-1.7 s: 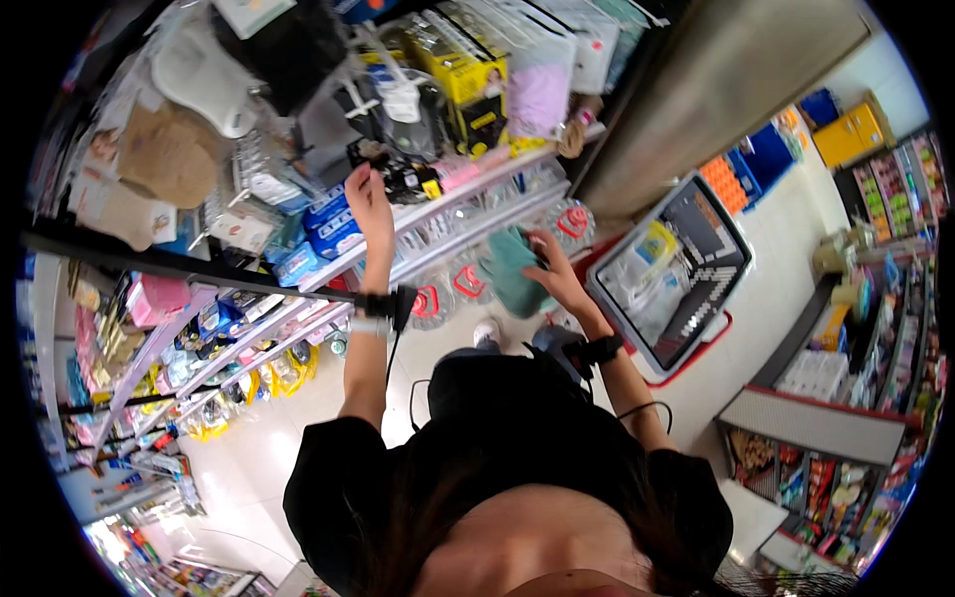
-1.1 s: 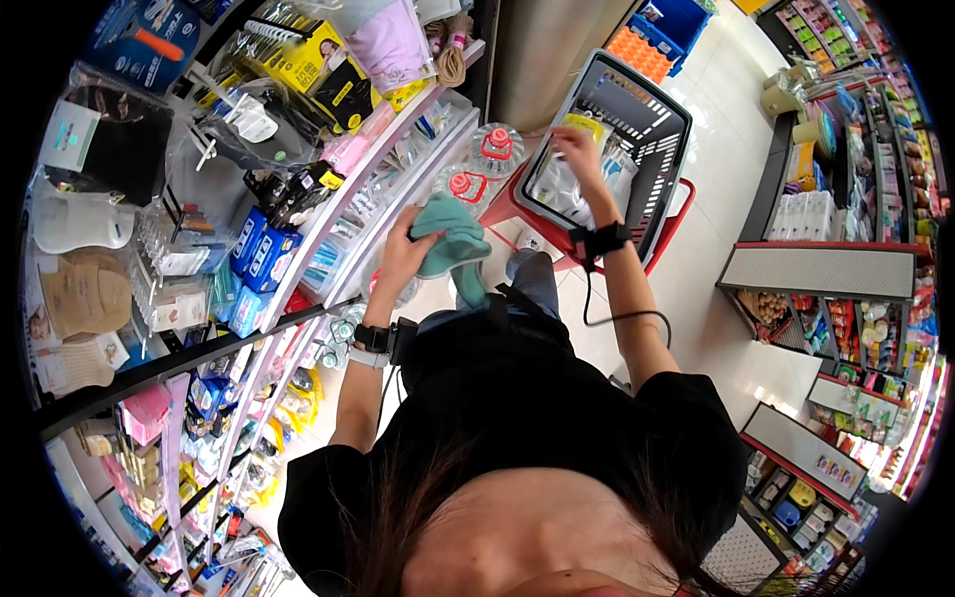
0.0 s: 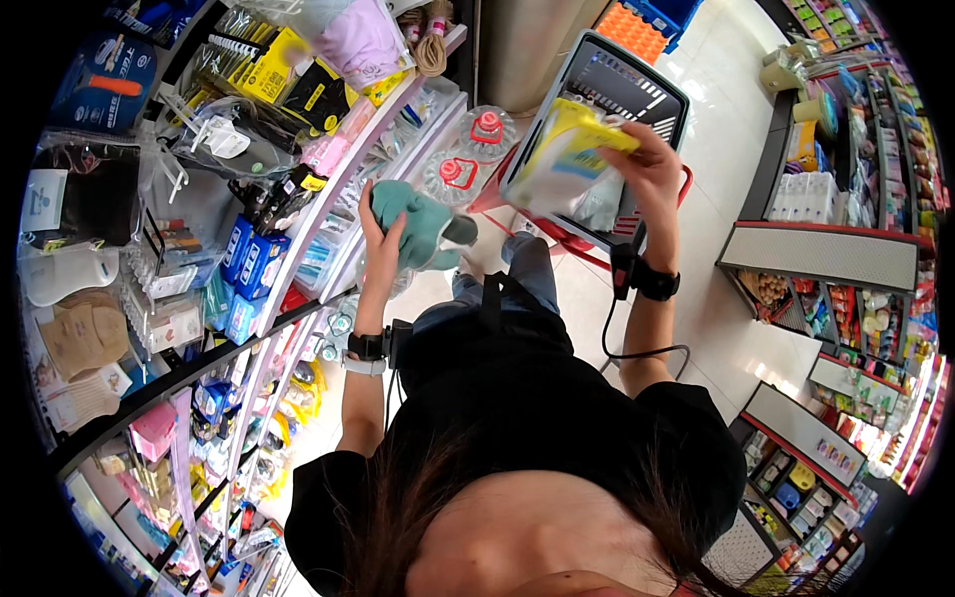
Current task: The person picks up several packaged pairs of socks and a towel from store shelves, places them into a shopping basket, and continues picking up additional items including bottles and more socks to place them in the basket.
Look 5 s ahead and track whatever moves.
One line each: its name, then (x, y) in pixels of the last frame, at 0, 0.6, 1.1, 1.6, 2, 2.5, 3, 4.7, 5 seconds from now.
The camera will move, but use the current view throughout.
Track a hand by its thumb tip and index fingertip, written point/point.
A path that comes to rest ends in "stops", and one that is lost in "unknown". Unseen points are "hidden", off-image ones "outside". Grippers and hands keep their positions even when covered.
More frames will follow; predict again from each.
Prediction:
green cleaning cloth: (416, 225) (440, 218) (395, 189) (451, 239) (462, 196) (433, 211) (452, 242) (436, 230) (413, 228)
white socks with yellow label: (567, 155) (395, 253) (399, 271) (396, 246) (365, 229) (307, 233) (243, 198) (208, 162) (208, 162)
white socks with yellow label: hidden (560, 149) (560, 149) (560, 149) (560, 149) (560, 149) (560, 149) (558, 146) (539, 155)
left hand: (402, 212)/(372, 180) (388, 218)/(374, 188) (390, 228)/(352, 182) (373, 210)/(360, 186) (348, 204)/(351, 190) (281, 214)/(285, 205) (208, 178)/(215, 181) (440, 238)/(402, 194) (388, 215)/(356, 183)
right hand: (602, 148)/(609, 125) (416, 170)/(391, 152) (410, 210)/(392, 184) (427, 224)/(412, 197) (461, 169)/(458, 142) (436, 176)/(412, 161) (448, 212)/(431, 192) (570, 121)/(584, 110) (556, 131)/(564, 109)

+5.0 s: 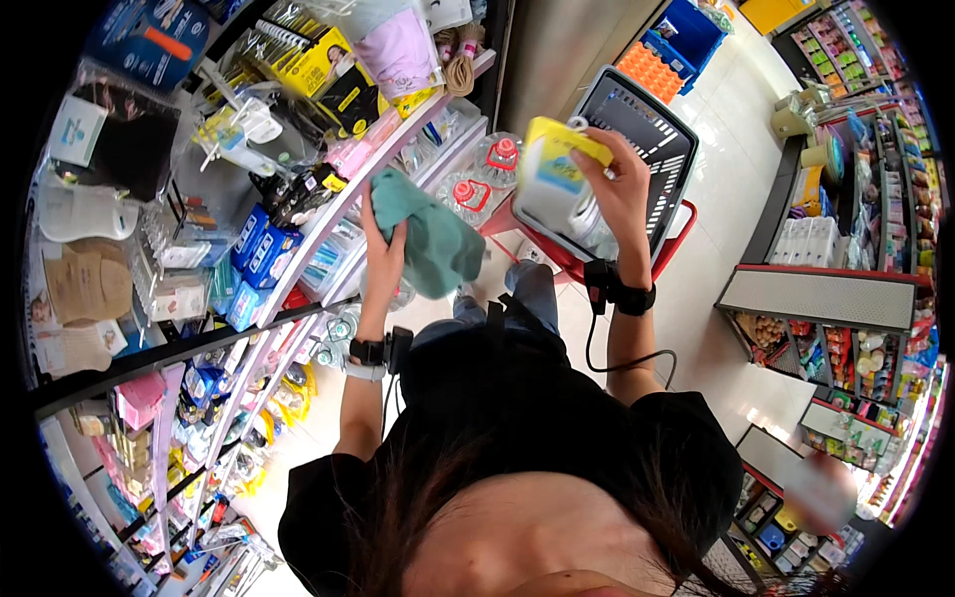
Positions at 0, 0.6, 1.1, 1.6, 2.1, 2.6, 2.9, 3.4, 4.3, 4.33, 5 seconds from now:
green cleaning cloth: (428, 236) (421, 175) (416, 231) (413, 286) (395, 237) (436, 225) (431, 201) (402, 197) (439, 261) (441, 262) (440, 245)
white socks with yellow label: (557, 175) (421, 245) (423, 250) (410, 224) (345, 216) (312, 213) (381, 203) (372, 223) (251, 163) (252, 162) (237, 149)
left hand: (407, 220)/(379, 185) (423, 216)/(406, 181) (413, 215)/(389, 177) (383, 198)/(364, 176) (339, 203)/(363, 181) (333, 211)/(324, 188) (367, 216)/(337, 190) (373, 223)/(365, 211) (240, 163)/(241, 169) (240, 162)/(241, 167) (349, 215)/(340, 194)
right hand: (573, 156)/(582, 136) (456, 165)/(421, 172) (438, 191)/(421, 188) (417, 230)/(412, 190) (415, 250)/(384, 226) (452, 196)/(440, 152) (438, 190)/(428, 139) (421, 196)/(376, 187) (457, 245)/(421, 235) (457, 245)/(422, 236) (452, 243)/(440, 193)

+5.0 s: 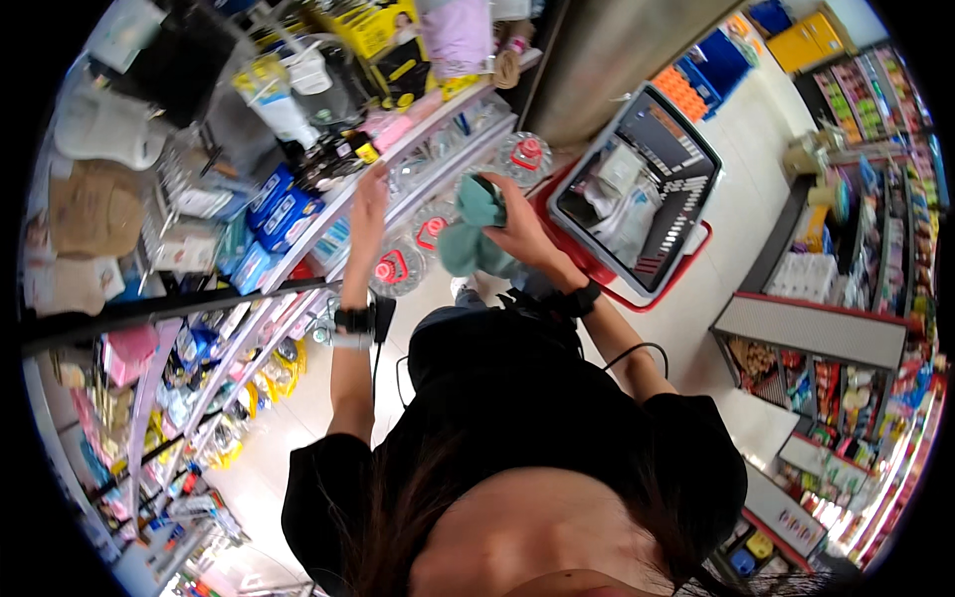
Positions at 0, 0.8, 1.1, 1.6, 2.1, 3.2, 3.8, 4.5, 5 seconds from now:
green cleaning cloth: (476, 228) (506, 209) (538, 193) (556, 183) (553, 186) (494, 186) (474, 236) (452, 292) (479, 147)
white socks with blue label: hidden hidden hidden hidden hidden (645, 166) (450, 190) (456, 206) (441, 201)
bagged cream socks: (616, 169) (618, 171) (613, 172) (597, 200) (597, 200) hidden hidden hidden hidden
left hand: (384, 186)/(376, 164) (508, 219)/(483, 184) (540, 207)/(517, 170) (558, 195)/(536, 159) (558, 198)/(534, 164) (485, 183)/(492, 150) (438, 179)/(441, 164) (427, 194)/(435, 179) (413, 194)/(417, 179)
right hand: (487, 228)/(483, 176) (627, 167)/(645, 162) (611, 171)/(624, 159) (622, 161)/(627, 165) (627, 146)/(621, 154) (687, 132)/(699, 114) (488, 134)/(499, 100) (489, 174)/(481, 163) (475, 163)/(484, 155)

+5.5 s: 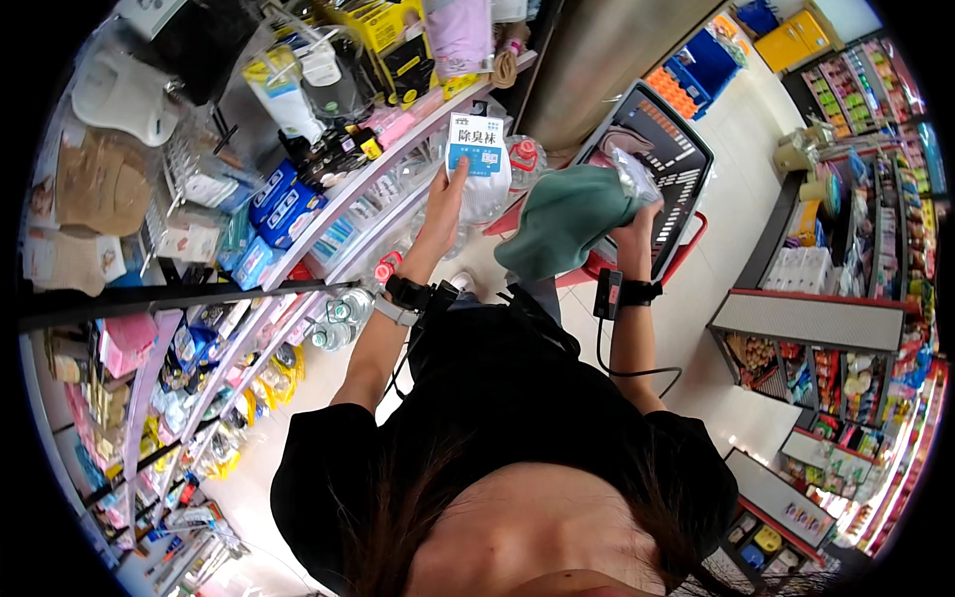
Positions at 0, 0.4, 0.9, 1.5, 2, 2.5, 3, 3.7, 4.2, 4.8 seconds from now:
green cleaning cloth: (564, 218) (558, 170) (502, 132) (439, 132) (408, 177) (366, 240) (374, 255) (387, 250) (397, 231) (548, 194)
white socks with blue label: (477, 166) (505, 164) (446, 175) (437, 190) (442, 167) (355, 104) (315, 108) (304, 110) stops
left hand: (463, 158)/(474, 155) (486, 161)/(494, 149) (414, 175)/(424, 175) (422, 172)/(408, 161) (404, 168)/(387, 164) (350, 230)/(338, 232) (351, 245)/(344, 244) (367, 239)/(356, 235) (381, 225)/(369, 220) (539, 178)/(532, 150)
right hand: (661, 189)/(626, 167) (556, 157)/(573, 132) (502, 115)/(501, 94) (439, 187)/(428, 156) (442, 138)/(450, 115) (343, 80)/(354, 67) (301, 79)/(307, 68) (382, 93)/(376, 81) (371, 98)/(374, 66) (606, 187)/(600, 186)

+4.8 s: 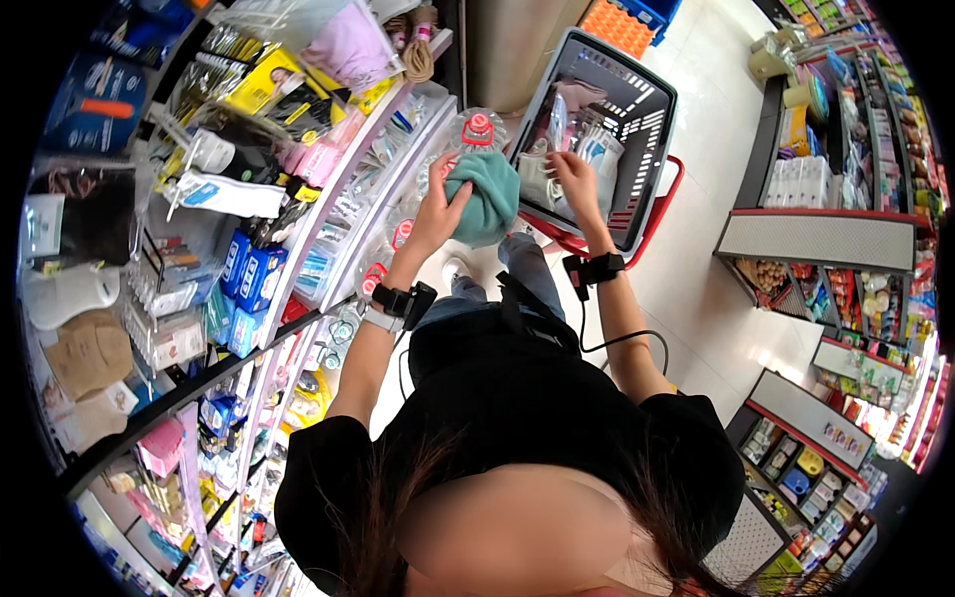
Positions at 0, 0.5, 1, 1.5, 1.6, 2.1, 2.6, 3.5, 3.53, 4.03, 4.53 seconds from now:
green cleaning cloth: (483, 197) (495, 193) (445, 205) (428, 291) (438, 278) (392, 246) (380, 219) (392, 201) (398, 197) (454, 154) (406, 165)
bagged blue striped socks: (558, 122) (556, 123) (492, 127) (413, 223) (390, 223) (345, 218) (367, 241) (368, 251) (366, 253) (442, 232) (419, 230)
left hand: (468, 185)/(455, 155) (476, 184)/(487, 167) (379, 181)/(435, 181) (383, 253)/(386, 223) (379, 252)/(378, 224) (338, 239)/(320, 210) (330, 243)/(339, 208) (353, 239)/(319, 211) (356, 239)/(314, 213) (425, 204)/(414, 188) (399, 198)/(397, 195)
right hand: (554, 159)/(548, 159) (541, 155)/(544, 148) (551, 150)/(552, 146) (440, 180)/(435, 158) (428, 207)/(423, 190) (383, 247)/(373, 216) (381, 222)/(343, 194) (390, 208)/(376, 173) (392, 206)/(381, 172) (460, 184)/(453, 167) (441, 192)/(442, 190)

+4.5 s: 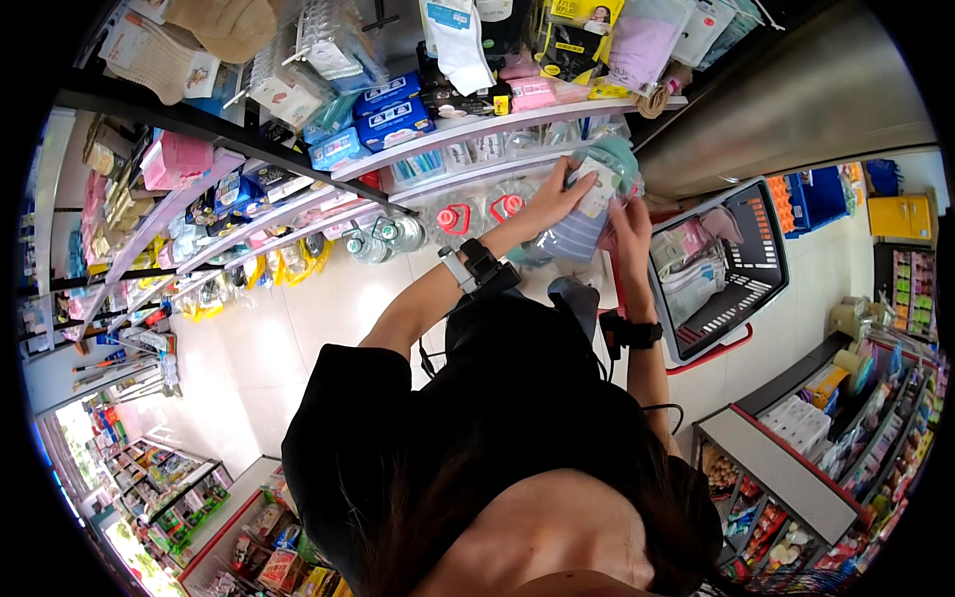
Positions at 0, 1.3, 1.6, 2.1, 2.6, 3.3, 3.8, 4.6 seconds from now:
green cleaning cloth: (612, 161) (614, 227) (629, 232) (630, 227) (632, 228) (565, 151) (538, 118) (598, 134)
bagged blue striped socks: (579, 212) (719, 271) hidden hidden hidden hidden hidden hidden
pale socks with blue label: (692, 287) (692, 287) (692, 287) (699, 287) (717, 278) (691, 181) (525, 172) (546, 188)
left hand: (595, 177)/(585, 174) (614, 218)/(608, 204) (630, 224)/(625, 211) (630, 219)/(624, 208) (631, 221)/(631, 209) (559, 143)/(575, 137) (532, 167)/(528, 151) (535, 158)/(534, 121)
right hand: (620, 203)/(616, 202) (732, 280)/(730, 282) (717, 274)/(722, 262) (711, 285)/(714, 267) (724, 284)/(730, 278) (705, 216)/(713, 193) (576, 132)/(578, 102) (589, 146)/(581, 140)

